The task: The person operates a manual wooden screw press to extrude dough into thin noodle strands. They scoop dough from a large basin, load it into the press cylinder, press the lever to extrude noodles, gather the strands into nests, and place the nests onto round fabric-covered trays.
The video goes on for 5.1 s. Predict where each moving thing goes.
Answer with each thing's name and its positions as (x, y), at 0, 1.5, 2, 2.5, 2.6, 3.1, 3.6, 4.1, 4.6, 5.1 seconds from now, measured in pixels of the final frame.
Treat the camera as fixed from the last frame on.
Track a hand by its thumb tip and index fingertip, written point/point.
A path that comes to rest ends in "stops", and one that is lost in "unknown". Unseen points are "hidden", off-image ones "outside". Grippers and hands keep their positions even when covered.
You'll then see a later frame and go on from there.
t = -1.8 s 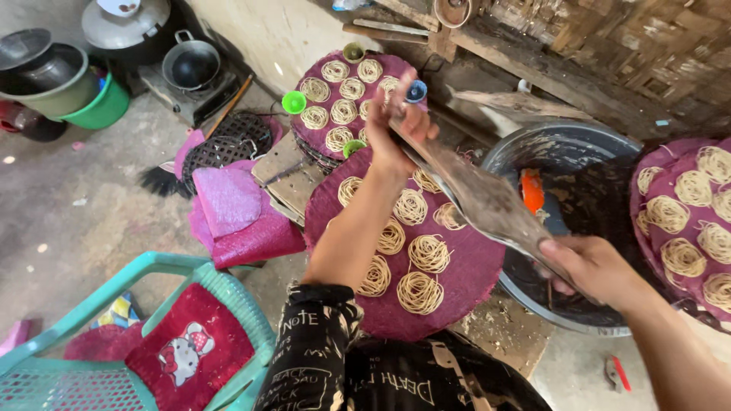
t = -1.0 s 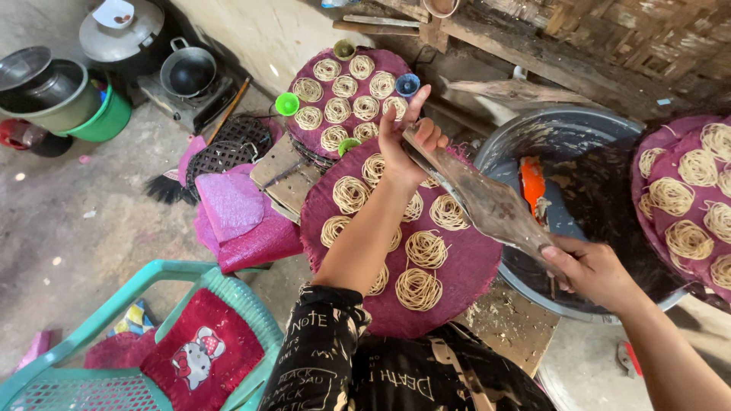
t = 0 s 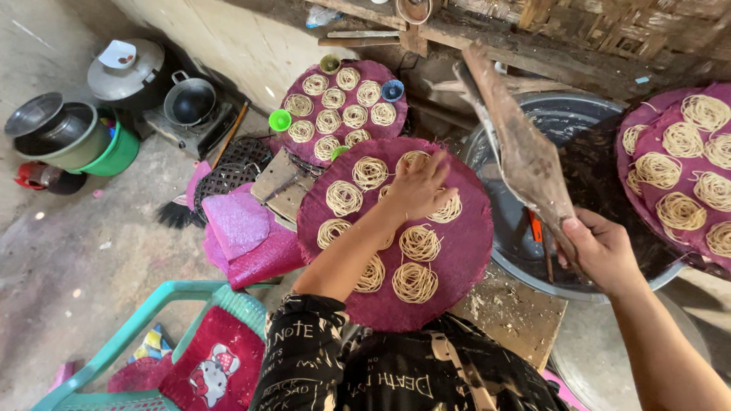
wooden press handle with metal cylinder: (503, 160) (330, 239) (197, 294) (65, 348) (70, 361) (65, 390) (92, 349) (99, 341) (115, 350) (119, 385)
wooden press handle with white plunger: (528, 160) (548, 195) (246, 271) (225, 313) (227, 316) (229, 333) (250, 322) (259, 321) (266, 321) (268, 330)
orange plastic spatula: (535, 226) (535, 226) (535, 226) (553, 168) (547, 171) (535, 170) (583, 182) (565, 172) (569, 146) (545, 136)
left hand: (456, 193)/(452, 165) (343, 220)/(344, 205) (156, 318)/(149, 302) (112, 384)/(116, 377) (110, 395)/(114, 391) (124, 404)/outside (132, 372)/(145, 371) (152, 343)/(163, 336) (157, 385)/(139, 380) outside
right hand: (567, 218)/(553, 224) (641, 205)/(673, 197) (536, 223)/(542, 224) (540, 217)/(544, 218) (535, 219)/(537, 220) (526, 212)/(529, 206) (583, 213)/(581, 207) (547, 203)/(545, 200) (592, 164)/(594, 165) (577, 143)/(583, 145)

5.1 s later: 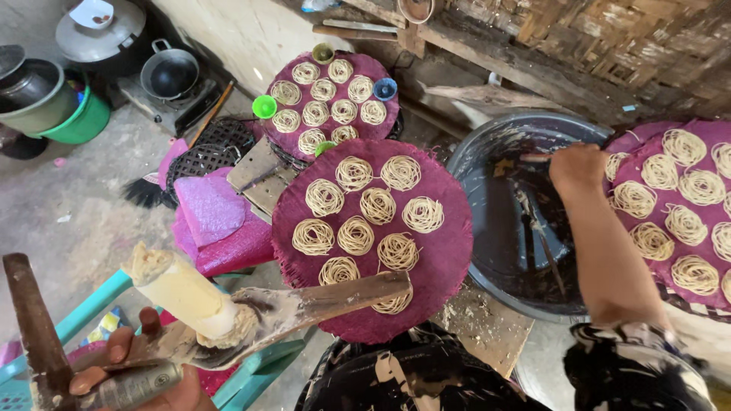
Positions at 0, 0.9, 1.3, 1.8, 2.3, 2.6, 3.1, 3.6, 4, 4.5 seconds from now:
wooden press handle with metal cylinder: (63, 377) (83, 371) (120, 361) (408, 249) (495, 252) (491, 240) (483, 236) (491, 246) (470, 228) (479, 246)
wooden press handle with white plunger: (234, 325) (252, 316) (288, 317) (467, 302) (503, 301) (499, 301) (498, 295) (503, 295) (488, 291) (491, 303)
orange plastic spatula: (535, 159) (522, 166) (558, 169) (643, 262) (569, 254) (534, 260) (561, 247) (548, 251) (569, 255) (512, 252)
lump of pale dough: hidden hidden (519, 153) (676, 201) (551, 203) (503, 226) (532, 210) (507, 222) (485, 205) (494, 217)
left hand: outside/(66, 406) (107, 402)/(114, 374) (152, 380)/(138, 343) (444, 268)/(452, 230) (498, 261)/(508, 232) (494, 247)/(488, 204) (496, 239)/(492, 208) (491, 239)/(495, 221) (473, 229)/(469, 197) (480, 239)/(481, 220)
right hand: (560, 161)/(565, 163) (553, 165)/(555, 168) (621, 203)/(612, 195) (609, 302)/(594, 279) (585, 289)/(558, 285) (554, 294)/(550, 269) (581, 287)/(568, 269) (575, 291)/(582, 249) (603, 302)/(595, 269) (524, 289)/(536, 260)

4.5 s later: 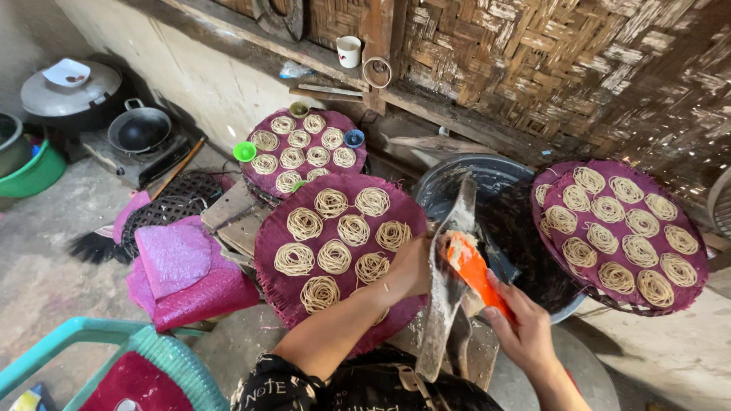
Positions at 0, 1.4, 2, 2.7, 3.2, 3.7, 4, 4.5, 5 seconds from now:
wooden press handle with metal cylinder: (445, 274) (438, 277) (447, 274) (354, 263) (277, 277) (285, 275) (279, 280) (280, 289) (277, 293)
wooden press handle with white plunger: (461, 329) (450, 332) (461, 331) (413, 307) (369, 310) (376, 312) (370, 315) (369, 318) (367, 323)
orange plastic spatula: (474, 272) (482, 310) (517, 305) (493, 260) (457, 263) stops
long thin knife: hidden hidden hidden hidden (479, 247) (484, 249) (469, 256) (467, 249) (453, 247)
lump of pale dough: (456, 247) (453, 257) (461, 253) (373, 239) (287, 267) (295, 269) (292, 273) (292, 282) (288, 284)
left hand: (445, 267)/(445, 250) (443, 277)/(443, 245) (448, 277)/(445, 241) (382, 251)/(390, 240) (316, 283)/(315, 258) (327, 289)/(327, 264) (324, 293)/(324, 269) (321, 301)/(322, 277) (317, 301)/(317, 277)
right hand: (489, 305)/(496, 279) (503, 328)/(488, 338) (508, 325)/(509, 349) (498, 283)/(499, 289) (466, 262)/(482, 261) (479, 250)/(477, 254) (463, 245)/(463, 257) (459, 242)/(459, 249) (449, 253)/(444, 257)

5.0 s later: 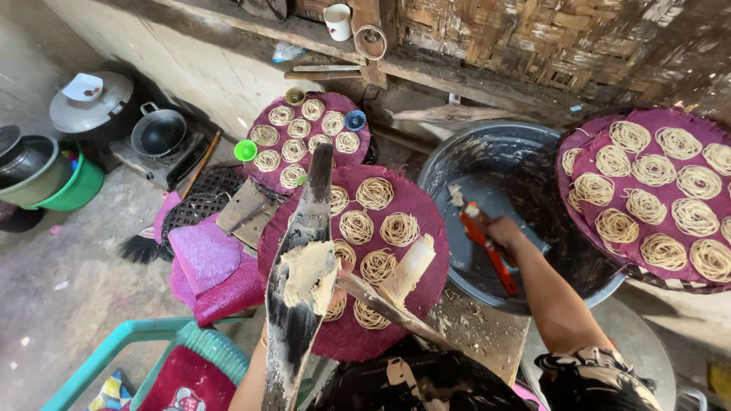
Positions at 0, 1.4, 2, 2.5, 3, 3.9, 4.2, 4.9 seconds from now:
wooden press handle with metal cylinder: (302, 285) (468, 266) (467, 255) (438, 208) (463, 231) (442, 212) (460, 210) (448, 209)
wooden press handle with white plunger: (391, 306) (486, 306) (482, 293) (479, 269) (484, 276) (470, 270) (490, 262) (475, 264)
long thin knife: (476, 217) (585, 265) (653, 253) (526, 209) (559, 229) (565, 202) (504, 211) (539, 205)
lump of pale dough: (311, 275) (485, 246) (481, 232) (454, 194) (474, 207) (444, 193) (466, 195) (455, 195)
left hand: (340, 289)/(338, 266) (474, 245)/(480, 217) (472, 247)/(474, 224) (459, 217)/(469, 201) (467, 227)/(459, 205) (457, 210)/(458, 197) (462, 205)/(450, 185) (454, 213)/(450, 190)
right hand: (472, 224)/(467, 228) (678, 281)/(646, 271) (552, 265)/(510, 233) (564, 228)/(569, 211) (636, 267)/(615, 240) (616, 219)/(608, 191) (535, 244)/(542, 223) (561, 233)/(571, 216)

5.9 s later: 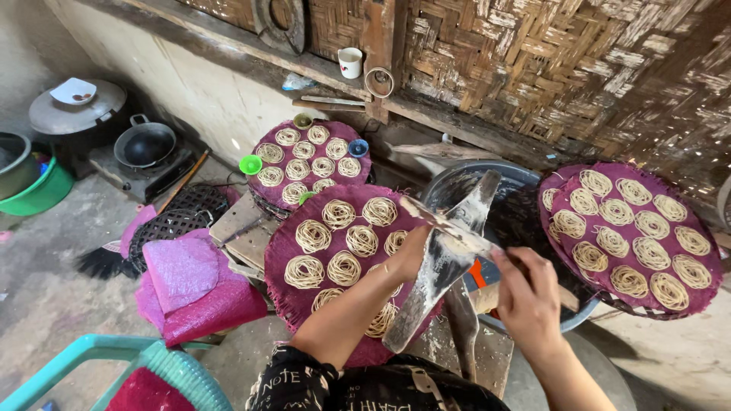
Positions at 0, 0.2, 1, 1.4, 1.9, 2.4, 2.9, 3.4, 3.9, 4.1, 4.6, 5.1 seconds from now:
wooden press handle with metal cylinder: (443, 257) (433, 245) (438, 258) (432, 254) (432, 255) (449, 268) (460, 268) (443, 256) (448, 260) (439, 256) (434, 257) (409, 233)
wooden press handle with white plunger: (464, 314) (461, 310) (458, 313) (451, 308) (454, 309) (458, 322) (462, 329) (457, 310) (460, 313) (455, 307) (451, 310) (448, 294)
long thin knife: (466, 237) (499, 235) (499, 259) (514, 260) (494, 268) (494, 264) (484, 254) (525, 266) (512, 267) (507, 267) (496, 281) (537, 249)
lump of pale dough: (455, 243) (442, 233) (453, 245) (445, 243) (442, 240) (461, 259) (470, 256) (455, 244) (459, 248) (449, 242) (444, 245) (418, 219)
left hand: (455, 259)/(455, 233) (449, 246)/(455, 236) (446, 263)/(448, 244) (436, 260)/(438, 237) (443, 263)/(444, 235) (455, 269)/(457, 247) (454, 270)/(456, 242) (447, 257)/(447, 236) (456, 261)/(455, 231) (448, 259)/(446, 232) (442, 256)/(440, 232) (429, 225)/(436, 211)
right hand: (508, 271)/(497, 252) (528, 269)/(526, 254) (524, 304)/(514, 293) (550, 297)/(549, 283) (526, 297)/(522, 275) (517, 302)/(500, 298) (507, 287)/(489, 298) (560, 302)/(559, 291) (551, 301)/(554, 285) (552, 298)/(541, 274) (537, 316)/(525, 308) (566, 288)/(567, 277)

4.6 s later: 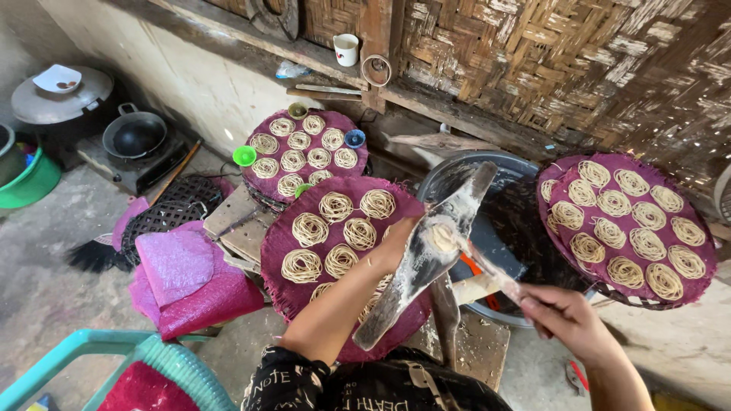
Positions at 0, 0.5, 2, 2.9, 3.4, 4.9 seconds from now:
wooden press handle with metal cylinder: (432, 249) (407, 225) (427, 263) (459, 288) (448, 262) (460, 287)
wooden press handle with white plunger: (449, 301) (446, 286) (499, 255) (525, 260) (481, 250) (495, 281)
long thin knife: (493, 272) (534, 240) hidden hidden hidden hidden
lump of pale dough: (442, 236) (416, 211) hidden hidden hidden hidden
left hand: (440, 248)/(438, 224) (427, 217)/(434, 203) (418, 286)/(418, 269) (409, 213)/(446, 120) (374, 153)/(394, 165) (441, 274)/(442, 277)
right hand: (533, 306)/(522, 298) (562, 279)/(563, 267) (487, 332)/(528, 260) (604, 353)/(510, 321) (529, 296)/(502, 300) (540, 360)/(521, 347)

